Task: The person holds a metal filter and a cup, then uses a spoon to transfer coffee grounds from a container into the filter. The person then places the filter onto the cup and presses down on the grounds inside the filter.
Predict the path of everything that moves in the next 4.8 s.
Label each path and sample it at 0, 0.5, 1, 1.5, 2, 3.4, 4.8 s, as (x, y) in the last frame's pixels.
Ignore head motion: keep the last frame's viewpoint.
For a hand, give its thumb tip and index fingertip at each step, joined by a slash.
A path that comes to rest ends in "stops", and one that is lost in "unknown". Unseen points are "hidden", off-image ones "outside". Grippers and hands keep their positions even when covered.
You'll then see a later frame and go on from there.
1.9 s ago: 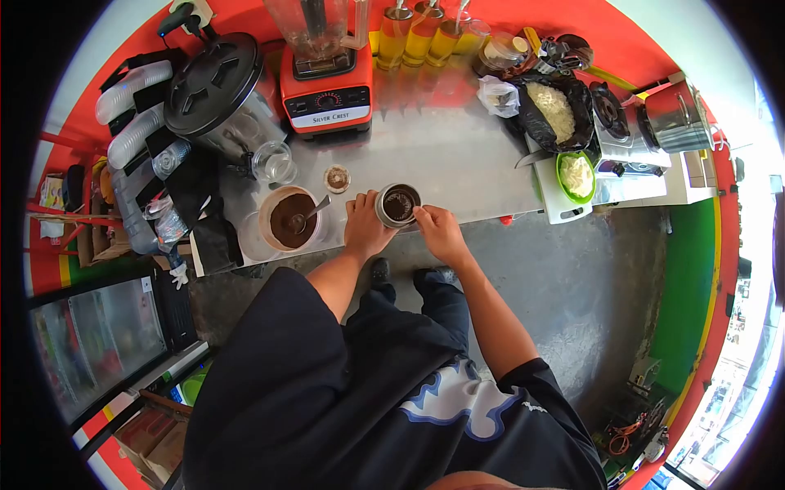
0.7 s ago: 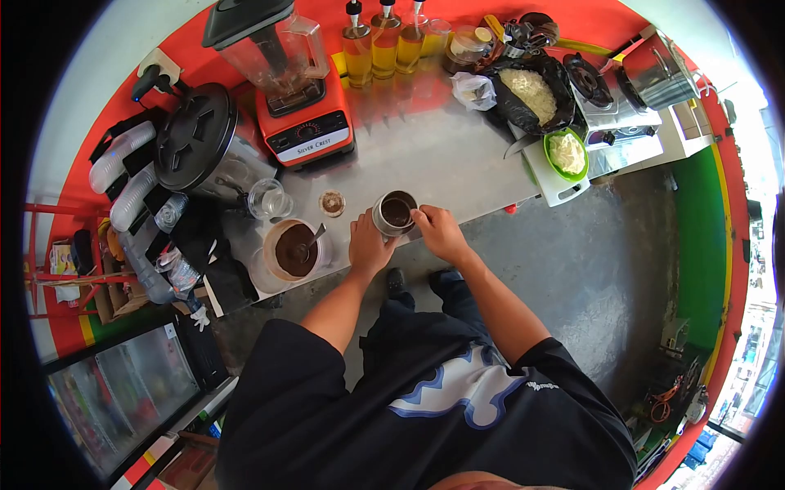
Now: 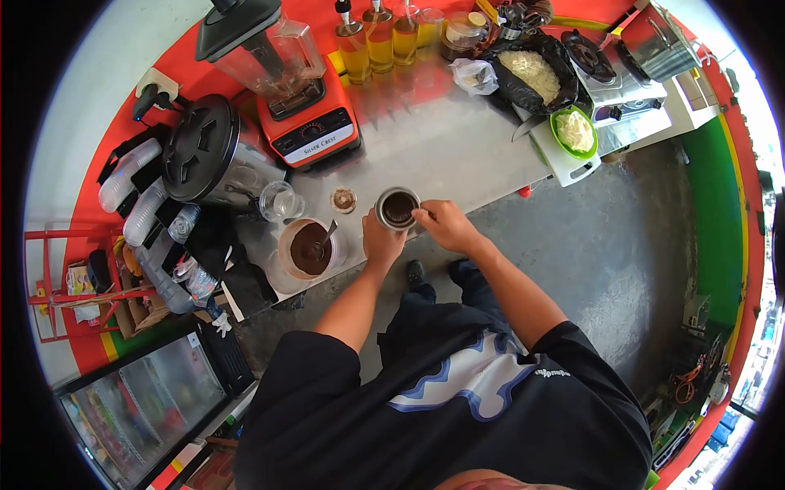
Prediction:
metal coffee filter with handle: (397, 208) (398, 211) (394, 202) (395, 197) (391, 207) (588, 212) (565, 189)
left hand: (408, 217)/(399, 208) (406, 217)/(390, 202) (416, 219)/(404, 205) (410, 213)/(395, 207) (408, 219)/(399, 210) (589, 226)/(589, 192) (560, 205)/(569, 170)
right hand: (416, 204)/(428, 214) (413, 213)/(427, 220) (407, 203)/(419, 217) (409, 192)/(421, 212) (408, 206)/(421, 217) (600, 224)/(597, 239) (583, 198)/(579, 217)

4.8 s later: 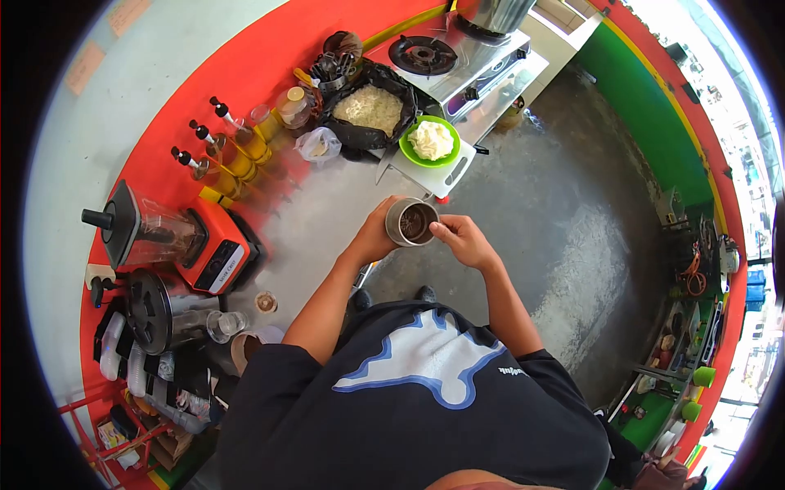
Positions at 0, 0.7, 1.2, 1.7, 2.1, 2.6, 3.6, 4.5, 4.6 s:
metal coffee filter with handle: (412, 222) (398, 223) (378, 229) (309, 273) (300, 314) (277, 302) (268, 306) (274, 296) (273, 299)
left hand: (417, 235)/(413, 199) (406, 234)/(401, 198) (395, 241)/(382, 204) (341, 267)/(312, 242) (338, 301)/(308, 283) (325, 292)/(308, 270) (311, 297)/(289, 270) (314, 298)/(293, 275) (314, 298)/(294, 275)
right hand: (431, 221)/(441, 236) (416, 219)/(432, 231) (398, 217)/(416, 228) (330, 252)/(352, 253) (317, 290)/(337, 286) (297, 278)/(318, 277) (282, 271)/(301, 266) (286, 267)/(309, 272) (285, 266)/(308, 272)

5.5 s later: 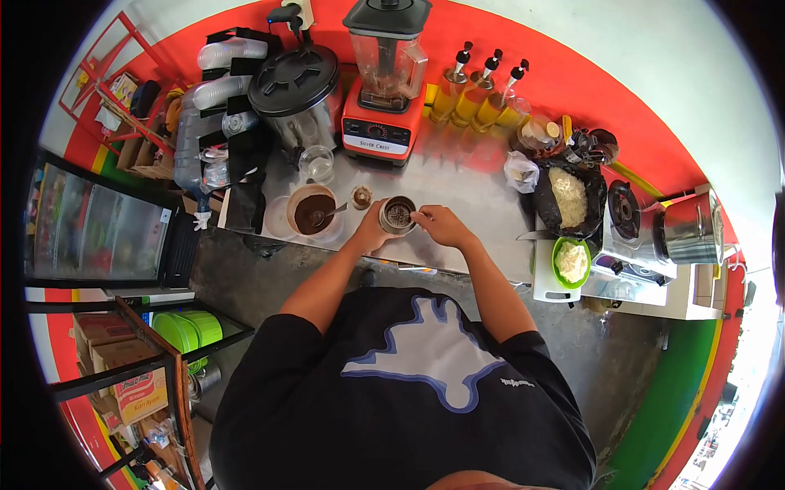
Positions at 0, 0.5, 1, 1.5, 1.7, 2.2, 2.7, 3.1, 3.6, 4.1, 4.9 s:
metal spoon: (331, 213) (331, 213) (331, 213) (332, 213) (327, 207) (333, 202) (344, 198) (393, 183) (429, 203) (414, 216) (339, 201)
left hand: (404, 234)/(397, 198) (391, 236)/(382, 201) (333, 257)/(324, 241) (302, 253)/(289, 232) (307, 256)/(296, 234) (296, 251)/(286, 234) (303, 247)/(295, 230) (323, 229)/(319, 216) (392, 227)/(388, 191) (398, 226)/(392, 192) (300, 227)/(292, 216)
right hand: (412, 210)/(420, 221) (408, 212)/(414, 215) (396, 194)/(400, 177) (334, 214)/(334, 203) (325, 202)/(325, 197) (343, 183)/(339, 188) (363, 179)/(356, 185) (423, 167)/(410, 173) (452, 196)/(441, 196) (425, 216)/(419, 211) (359, 177)/(352, 182)

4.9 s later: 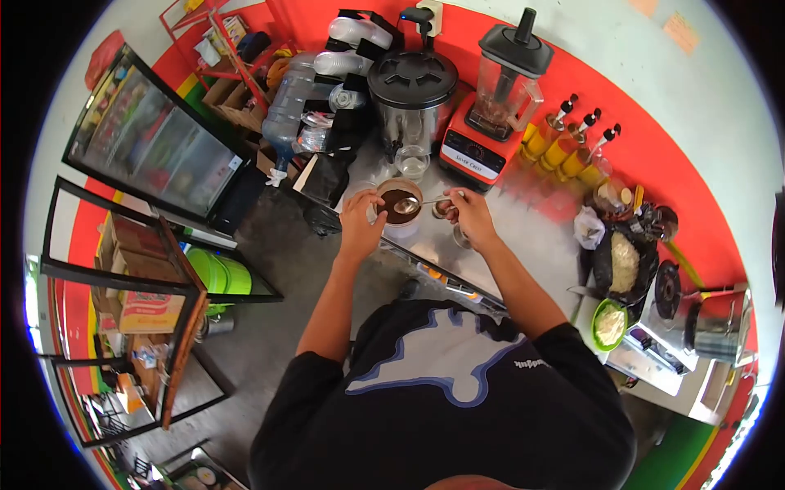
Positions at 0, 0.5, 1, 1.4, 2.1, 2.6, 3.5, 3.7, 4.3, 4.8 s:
metal coffee filter with handle: (464, 234) (464, 234) (464, 234) (475, 230) (478, 229) (478, 228) (535, 258) (554, 280) (566, 296) (566, 279)
left hand: (384, 213)/(381, 201) (444, 234)/(441, 229) (450, 253)/(450, 223) (475, 250)/(476, 222) (476, 249)/(479, 225) (476, 250)/(479, 229) (522, 277)/(537, 247) (537, 296)/(557, 269) (545, 309)/(572, 290) (548, 294)/(574, 272)
right hand: (453, 186)/(444, 189) (476, 200)/(478, 193) (493, 242)/(494, 235) (481, 241)/(479, 250) (488, 238)/(486, 253) (488, 237)/(485, 253) (541, 270)/(534, 288) (561, 293)/(550, 307) (568, 311)/(557, 324) (566, 297)/(557, 311)

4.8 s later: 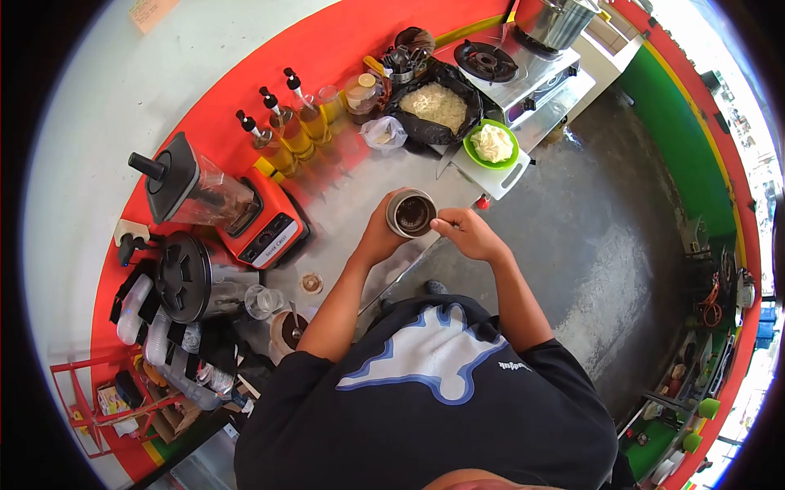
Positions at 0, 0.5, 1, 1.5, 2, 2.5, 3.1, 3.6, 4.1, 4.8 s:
metal coffee filter with handle: (412, 213) (418, 209) (440, 210) (446, 218) (449, 223) (438, 211) (368, 239) (319, 249) (328, 264) (365, 242)
clear glass cup: hidden hidden hidden hidden hidden hidden (370, 256) (346, 267) hidden hidden
left hand: (424, 227)/(413, 189) (422, 228)/(414, 189) (440, 233)/(440, 193) unknown
right hand: (433, 215)/(445, 225) (437, 217)/(451, 226) (460, 212)/(468, 229) (464, 213)/(474, 239) (468, 210)/(477, 215) (455, 199)/(470, 203) (375, 220)/(404, 233) (326, 230)/(356, 237) (337, 244)/(364, 240) (357, 215)/(377, 205)

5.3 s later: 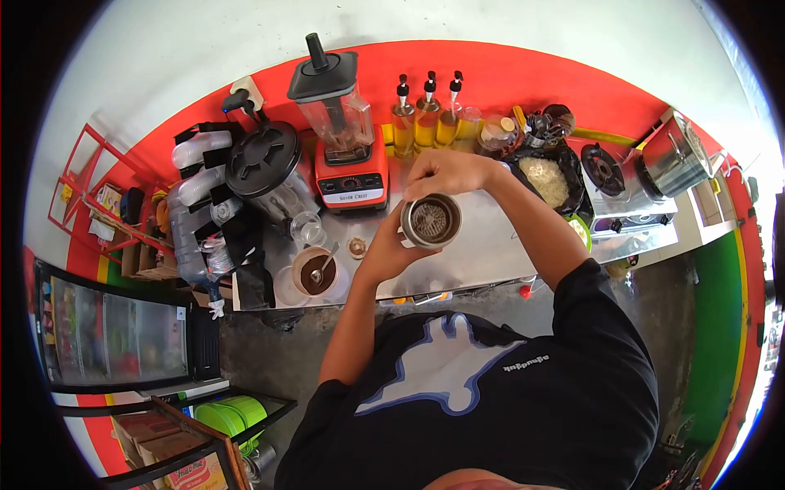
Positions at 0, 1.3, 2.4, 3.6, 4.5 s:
metal coffee filter with handle: (430, 220) (396, 234) (440, 247) (416, 258) (411, 264)
clear glass cup: hidden hidden (415, 270) (410, 274) (401, 284)
left hand: (439, 247)/(423, 199) (413, 249)/(392, 216) (427, 276)/(403, 254) (419, 282)/(399, 248) (364, 296)/(358, 267)
right hand: (403, 197)/(435, 193) (412, 217)/(428, 239) (456, 248)/(457, 265) (433, 254)/(433, 272) (434, 252)/(439, 247)

